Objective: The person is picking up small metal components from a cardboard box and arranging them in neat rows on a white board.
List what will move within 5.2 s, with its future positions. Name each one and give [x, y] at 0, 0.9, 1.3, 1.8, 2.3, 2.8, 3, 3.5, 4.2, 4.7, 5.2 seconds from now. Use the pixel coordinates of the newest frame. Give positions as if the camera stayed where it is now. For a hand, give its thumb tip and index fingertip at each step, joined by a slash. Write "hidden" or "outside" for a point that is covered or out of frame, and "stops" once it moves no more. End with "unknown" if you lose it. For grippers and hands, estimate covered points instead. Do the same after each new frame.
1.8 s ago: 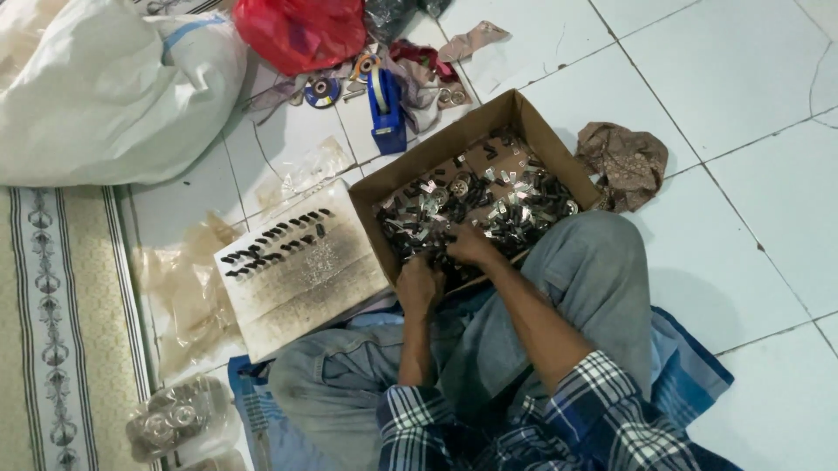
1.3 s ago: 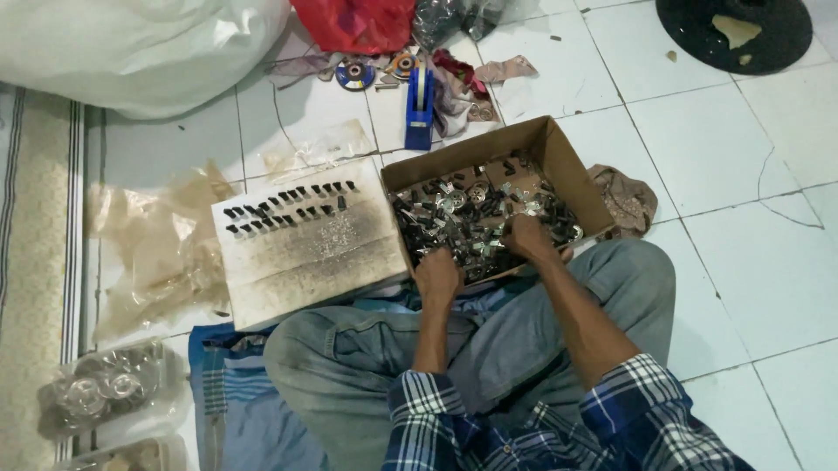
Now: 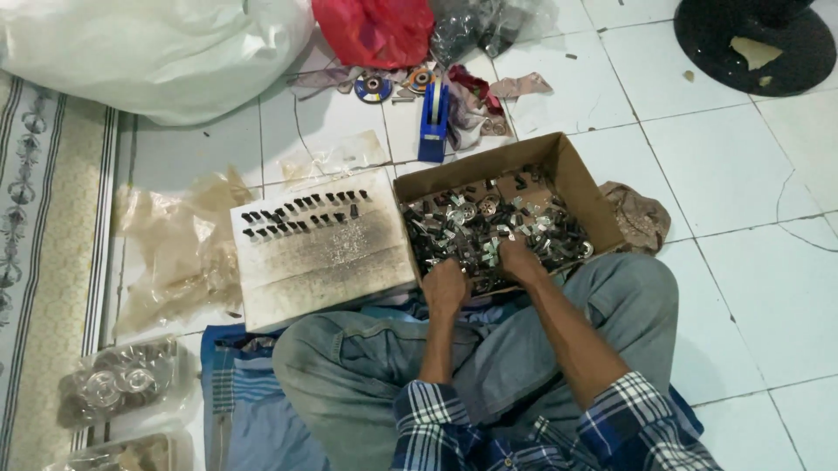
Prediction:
left hand: [456, 274]/[456, 281] [468, 267]/[454, 249] [469, 262]/[461, 255] [461, 265]/[456, 261] [458, 277]/[452, 265] [457, 272]/[452, 267] [456, 273]/[449, 272] [446, 278]/[439, 282] [445, 281]/[437, 281] [437, 271]/[437, 266] [433, 271]/[433, 270]
right hand: [500, 253]/[501, 256] [470, 254]/[465, 239] [470, 255]/[467, 244] [455, 255]/[456, 242] [460, 261]/[458, 252] [459, 261]/[453, 254] [461, 260]/[456, 254] [463, 269]/[455, 264] [464, 271]/[458, 265] [459, 263]/[453, 256] [440, 263]/[439, 262]

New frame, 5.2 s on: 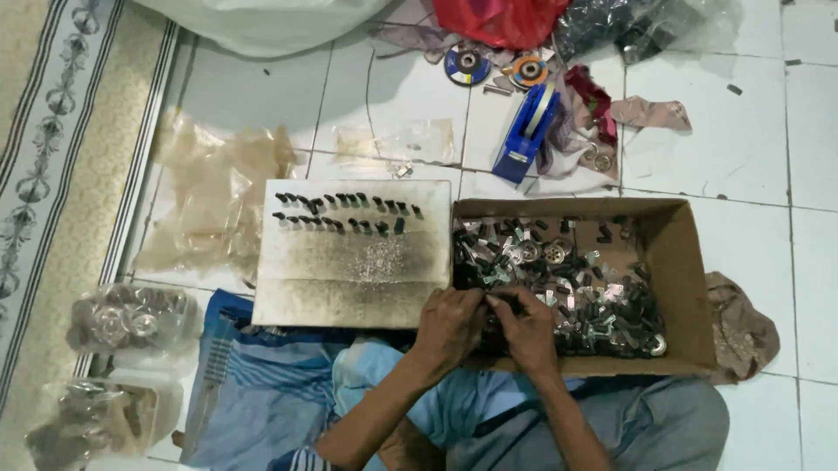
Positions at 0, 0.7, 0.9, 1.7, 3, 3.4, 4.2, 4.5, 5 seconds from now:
small black metal clip: hidden hidden [487, 297] [394, 322] [340, 250] [319, 243] [305, 224] [304, 225] [297, 223]
left hand: [479, 307]/[480, 304] [467, 315]/[474, 310] [460, 312]/[465, 300] [390, 329]/[388, 319] [340, 254]/[338, 246] [325, 245]/[322, 238] [315, 229]/[305, 214] [312, 227]/[308, 218] [314, 220]/[305, 215]
right hand: [491, 299]/[490, 296] [497, 298]/[493, 297] [508, 285]/[509, 282] [409, 312]/[399, 312] [353, 246]/[344, 244] [330, 243]/[320, 242] [323, 228]/[303, 204] [388, 241]/[383, 218] [390, 255]/[385, 233]

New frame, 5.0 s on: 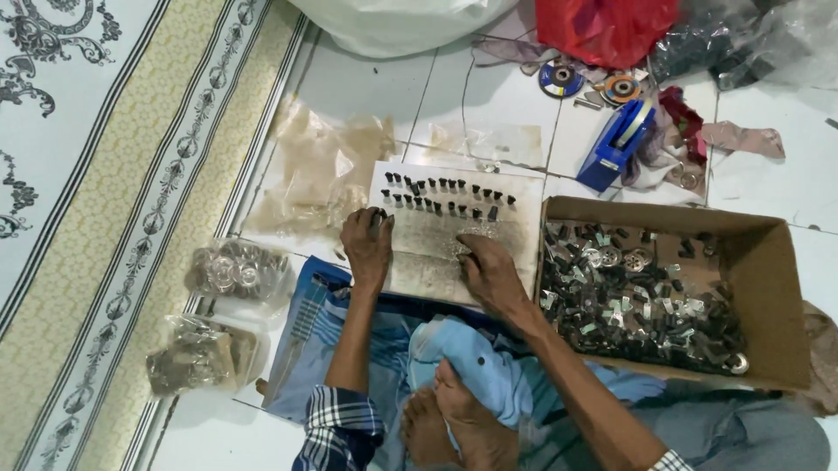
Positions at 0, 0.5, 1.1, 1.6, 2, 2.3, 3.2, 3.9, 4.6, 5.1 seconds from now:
left hand: [392, 216]/[383, 210] [442, 229]/[413, 206] [554, 321]/[562, 311] [558, 335]/[571, 298] [590, 327]/[589, 301] [592, 323]/[594, 304] [564, 313]/[575, 307] [568, 318]/[571, 316] [575, 298]/[565, 323] [570, 307]/[562, 322]
right hand: [460, 256]/[458, 234] [603, 277]/[604, 258] [591, 311]/[593, 278] [588, 324]/[592, 296] [602, 307]/[602, 292] [597, 314]/[598, 305] [609, 315]/[610, 303] [600, 307]/[596, 282] [610, 309]/[599, 289] [597, 298]/[592, 295]

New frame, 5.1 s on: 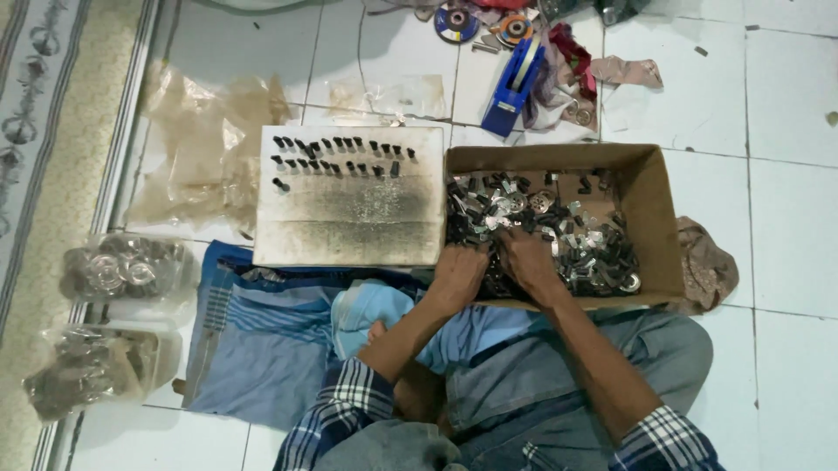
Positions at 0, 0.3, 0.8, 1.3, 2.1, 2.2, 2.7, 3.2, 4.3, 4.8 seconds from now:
small black metal clip: hidden hidden hidden [485, 254] [474, 248] [473, 248] [468, 254] [458, 257] [307, 182] [299, 164]
left hand: [480, 259]/[474, 273] [478, 259]/[484, 248] [481, 263]/[483, 256] [475, 261]/[480, 250] [460, 259]/[465, 243] [458, 258]/[461, 245] [460, 264]/[460, 251] [456, 264]/[455, 255] [309, 214]/[292, 190] [316, 213]/[294, 171]
right hand: [505, 247]/[501, 245] [494, 258]/[487, 256] [497, 255]/[496, 247] [500, 260]/[495, 246] [490, 255]/[487, 243] [488, 252]/[488, 244] [477, 260]/[475, 254] [471, 264]/[469, 258] [317, 182]/[304, 174] [308, 170]/[294, 161]

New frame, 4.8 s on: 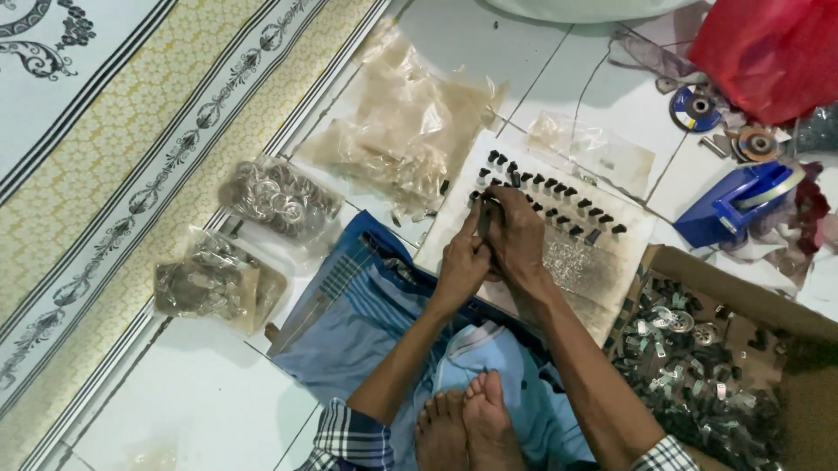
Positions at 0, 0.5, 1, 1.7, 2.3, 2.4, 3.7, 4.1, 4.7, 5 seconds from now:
left hand: [482, 252]/[481, 201] [489, 253]/[487, 202] [563, 291]/[563, 276] [603, 384]/[636, 362] [638, 376]/[648, 354] [664, 382]/[659, 354] [658, 398]/[658, 397] [661, 401]/[659, 391] [664, 395]/[667, 387] [665, 395]/[667, 388]
right hand: [493, 205]/[486, 192] [493, 207]/[489, 189] [661, 312]/[661, 303] [638, 374]/[637, 352] [646, 380]/[645, 361] [653, 382]/[658, 367] [657, 389]/[657, 381] [691, 382]/[683, 379] [674, 389]/[685, 376] [666, 394]/[671, 383]

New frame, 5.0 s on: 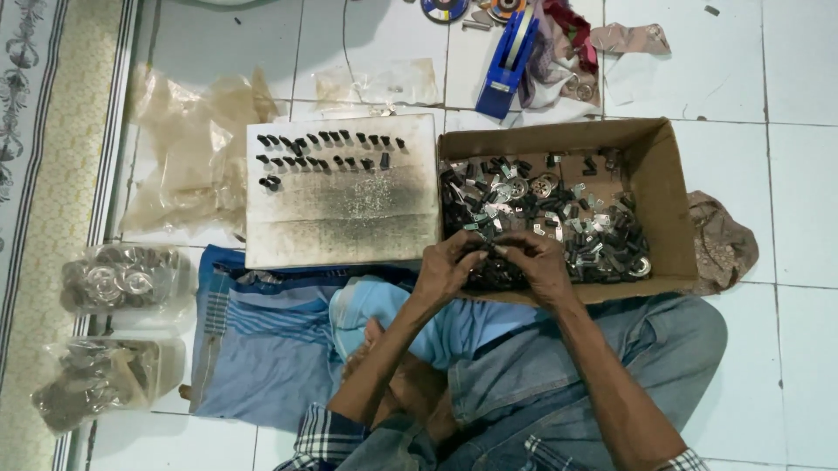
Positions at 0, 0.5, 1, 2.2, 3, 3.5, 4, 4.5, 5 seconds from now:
small black metal clip: [490, 246] [487, 247] [485, 254] [374, 229] [291, 156] [275, 175] [285, 177] stops
left hand: [481, 253]/[483, 247] [483, 255]/[485, 250] [477, 267]/[481, 259] [352, 247]/[347, 223] [291, 214]/[268, 174] [293, 206]/[272, 178] [357, 189]/[354, 174] [478, 242]/[492, 223] [478, 245]/[487, 219]
right hand: [499, 252]/[501, 241] [495, 253]/[495, 245] [498, 261]/[492, 261] [372, 230]/[366, 218] [272, 170]/[262, 159] [319, 199]/[309, 181] [535, 176]/[533, 167] [511, 226]/[508, 212] [513, 226]/[511, 217]

